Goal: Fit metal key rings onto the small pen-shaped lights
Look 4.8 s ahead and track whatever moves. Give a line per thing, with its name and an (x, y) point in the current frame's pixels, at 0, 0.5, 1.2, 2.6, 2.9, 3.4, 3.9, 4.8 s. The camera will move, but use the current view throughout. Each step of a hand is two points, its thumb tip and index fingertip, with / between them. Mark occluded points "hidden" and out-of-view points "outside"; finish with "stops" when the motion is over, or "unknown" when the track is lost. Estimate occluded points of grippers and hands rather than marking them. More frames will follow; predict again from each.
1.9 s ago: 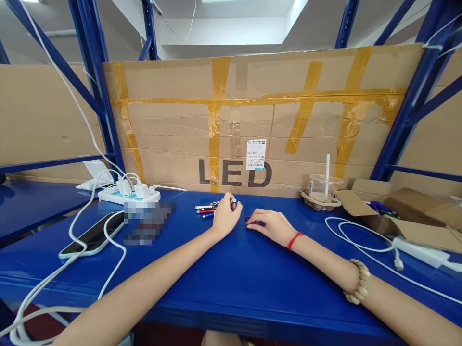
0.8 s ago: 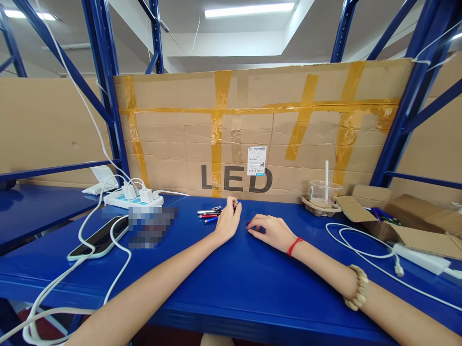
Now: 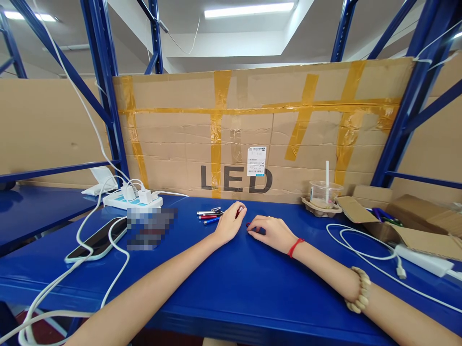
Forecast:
metal key ring: (241, 209) (242, 210) (254, 216) (258, 219) (256, 221) (257, 220) (256, 216) (258, 224)
left hand: (245, 208)/(246, 211) (246, 210)/(247, 213) (256, 219)/(255, 223) (256, 221)/(259, 226) (255, 224)/(256, 227) (256, 223)/(261, 222) (254, 218)/(257, 220) (256, 227)/(257, 229)
right hand: (251, 231)/(249, 233) (251, 228)/(250, 231) (257, 216)/(256, 216) (260, 221)/(262, 225) (257, 226)/(262, 229) (255, 221)/(261, 228) (266, 210)/(264, 208) (258, 225)/(261, 227)

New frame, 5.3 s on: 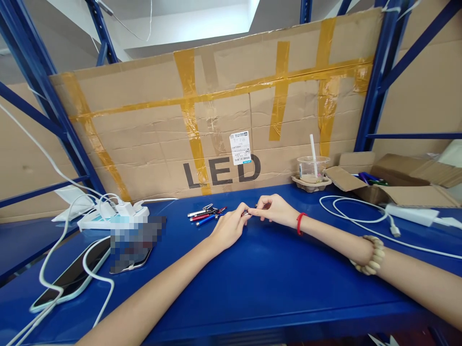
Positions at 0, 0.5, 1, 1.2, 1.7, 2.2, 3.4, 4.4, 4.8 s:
red pen-shaped light: hidden (250, 218) (256, 205) (256, 206) (257, 205) (256, 210) (251, 215) (240, 212) (240, 212)
metal key ring: (247, 210) (238, 204) (242, 203) (243, 205) (248, 207) (247, 209) (244, 208) (245, 203) (244, 204)
left hand: (249, 214)/(250, 216) (240, 206)/(242, 205) (243, 207)/(246, 203) (244, 206)/(247, 209) (248, 210)/(252, 211) (247, 211)/(252, 206) (245, 212)/(247, 199) stops
right hand: (249, 212)/(258, 215) (254, 220)/(255, 222) (254, 209)/(253, 209) (253, 210)/(251, 210) (253, 209)/(245, 203) (251, 214)/(245, 212) (248, 218)/(251, 222) (249, 204)/(241, 200) (248, 203)/(242, 203)

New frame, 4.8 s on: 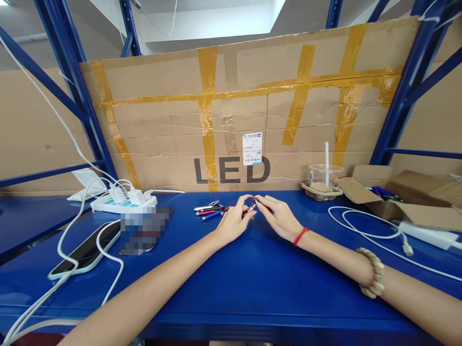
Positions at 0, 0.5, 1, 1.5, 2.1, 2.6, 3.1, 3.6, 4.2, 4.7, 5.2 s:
red pen-shaped light: (248, 211) (246, 212) (245, 209) (247, 210) (249, 212) (250, 216) (258, 212) stops
left hand: (255, 211)/(255, 197) (254, 211)/(253, 198) (252, 209)/(251, 198) (252, 211)/(251, 201) (254, 214)/(256, 203) (258, 219)/(260, 207) (247, 203)/(249, 197) (241, 197)/(245, 198) (242, 198)/(246, 199) (243, 199)/(247, 200) (247, 202)/(250, 203)
right hand: (258, 203)/(251, 203) (258, 203)/(251, 204) (256, 205)/(250, 201) (255, 210)/(250, 197) (254, 208)/(248, 215) (252, 214)/(258, 227) (255, 211)/(249, 214) (254, 212)/(249, 214) stops

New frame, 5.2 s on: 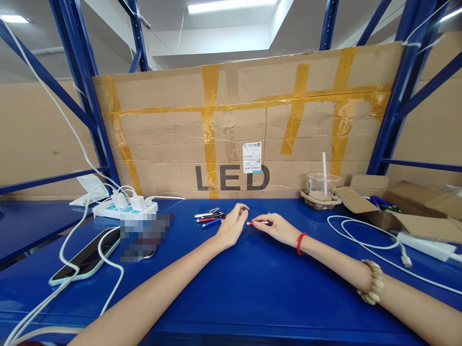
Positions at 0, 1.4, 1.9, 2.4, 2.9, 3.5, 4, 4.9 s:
red pen-shaped light: (258, 223) (235, 222) (232, 220) (232, 220) (232, 220) (244, 226) (251, 223) (247, 222)
left hand: (246, 210)/(250, 211) (237, 225)/(227, 215) (235, 219)/(216, 209) (231, 215)/(210, 208) (236, 220)/(221, 203) (247, 224)/(240, 224) (251, 222)/(250, 221) (246, 219)/(247, 221)
right hand: (253, 222)/(248, 225) (258, 225)/(252, 214) (265, 222)/(259, 214) (265, 222)/(258, 216) (266, 222)/(258, 216) (258, 226)/(254, 218) (253, 229)/(251, 230) (251, 229)/(249, 229)

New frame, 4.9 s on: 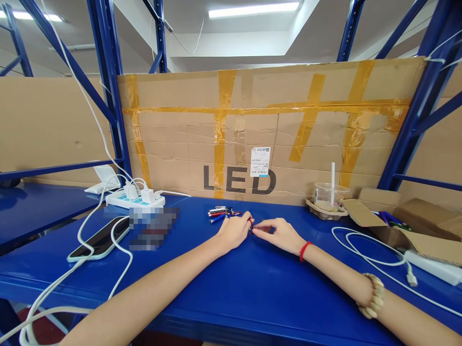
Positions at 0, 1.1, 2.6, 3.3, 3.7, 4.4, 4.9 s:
left hand: (250, 220)/(251, 222) (253, 223)/(252, 224) (255, 220)/(250, 229) (258, 223)/(256, 227) (262, 230)/(258, 229) (258, 224)/(253, 221) (256, 221)/(252, 222)
right hand: (255, 230)/(252, 230) (257, 231)/(255, 232) (258, 226)/(257, 233) (264, 216)/(256, 212) (263, 218)/(256, 211) (261, 214)/(258, 220) (261, 216)/(256, 216)

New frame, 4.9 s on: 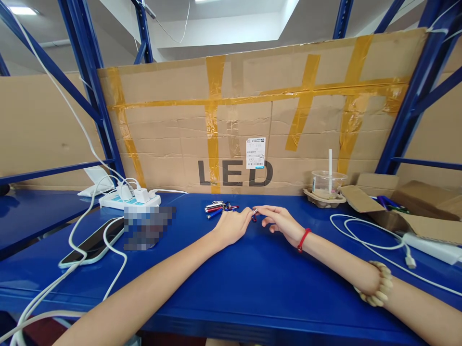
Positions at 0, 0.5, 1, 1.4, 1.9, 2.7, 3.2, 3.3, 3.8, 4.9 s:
red pen-shaped light: (253, 216) (253, 216) (251, 220) (242, 220) (242, 220) (242, 220) hidden hidden hidden hidden
blue pen-shaped light: (214, 213) (214, 213) (214, 213) (214, 213) (225, 213) (246, 212) (248, 211) (248, 211) (248, 210) (246, 216)
left hand: (252, 214)/(249, 215) (257, 221)/(255, 222) (250, 221)/(255, 218) (233, 209)/(234, 204) (227, 207)/(222, 207) (247, 209)/(246, 208) (251, 212)/(249, 210) (251, 211)/(249, 210) (252, 211)/(249, 213) (250, 216)/(244, 219)
right hand: (257, 208)/(252, 209) (258, 215)/(255, 217) (262, 217)/(256, 216) (259, 220)/(254, 220) (259, 221)/(253, 220) (253, 219)/(248, 210) (251, 219)/(245, 212) (252, 217)/(246, 215) (256, 213)/(248, 210) (254, 217)/(250, 215)

